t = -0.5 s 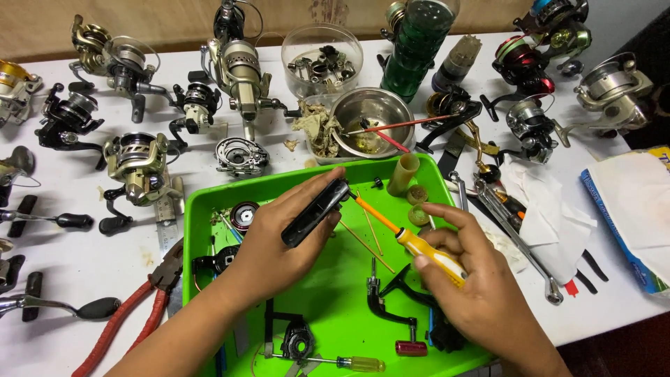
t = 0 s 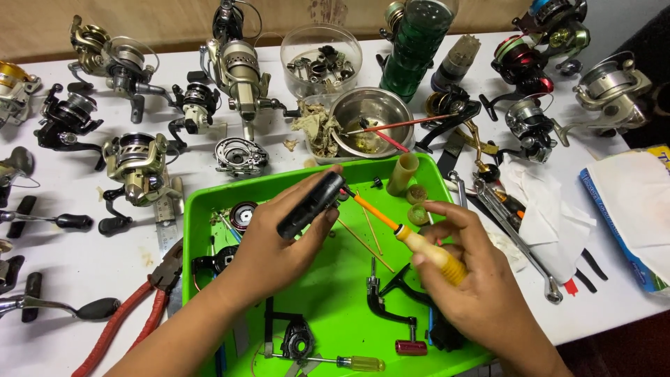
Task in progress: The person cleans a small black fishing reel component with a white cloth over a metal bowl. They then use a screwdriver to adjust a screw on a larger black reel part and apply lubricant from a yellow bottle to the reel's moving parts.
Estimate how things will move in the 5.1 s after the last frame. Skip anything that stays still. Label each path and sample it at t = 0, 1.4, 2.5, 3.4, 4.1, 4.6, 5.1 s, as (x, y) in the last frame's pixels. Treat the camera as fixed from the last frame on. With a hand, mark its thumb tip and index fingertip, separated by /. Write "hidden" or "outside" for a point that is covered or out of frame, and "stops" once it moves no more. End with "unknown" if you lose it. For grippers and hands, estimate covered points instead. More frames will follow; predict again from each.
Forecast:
black fishing reel body: (312, 205) (312, 200) (308, 199) (293, 175) (293, 169) (315, 190) (321, 197)
yellow and orange screwdriver: (412, 240) (407, 235) (404, 238) (419, 239) (408, 257) (399, 258) (399, 258)
left hand: (336, 217)/(338, 170) (332, 211)/(335, 170) (329, 209)/(332, 172) (316, 195)/(319, 157) (308, 186)/(318, 165) (309, 199)/(334, 197) (325, 215)/(336, 220)
right hand: (418, 259)/(425, 207) (424, 252)/(425, 206) (413, 259)/(410, 208) (433, 259)/(420, 227) (418, 271)/(411, 250) (367, 213)/(364, 203) (334, 215)/(334, 205)

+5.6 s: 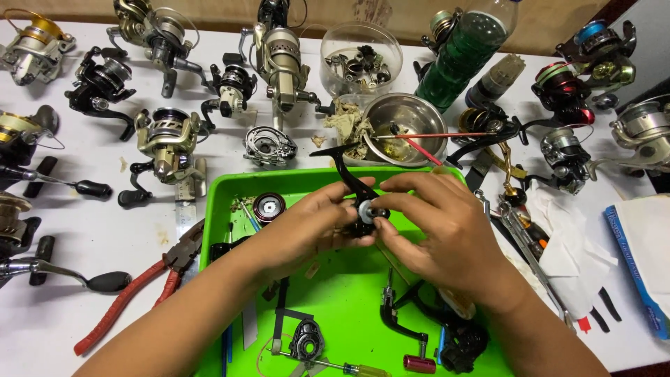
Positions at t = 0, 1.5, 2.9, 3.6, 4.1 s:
black fishing reel body: (359, 199) (344, 173) (335, 167) (337, 169) (340, 173)
thin metal reel shaft: (390, 262) (329, 238) (408, 113) (411, 118) (423, 124)
left hand: (355, 210)/(377, 183) (340, 185)/(345, 154) (326, 168)/(330, 172) (328, 170)/(328, 175) (330, 173)/(332, 177)
right hand: (378, 219)/(379, 203) (311, 290)/(310, 282) (425, 90)/(421, 97) (436, 98)/(439, 109) (449, 109)/(449, 99)

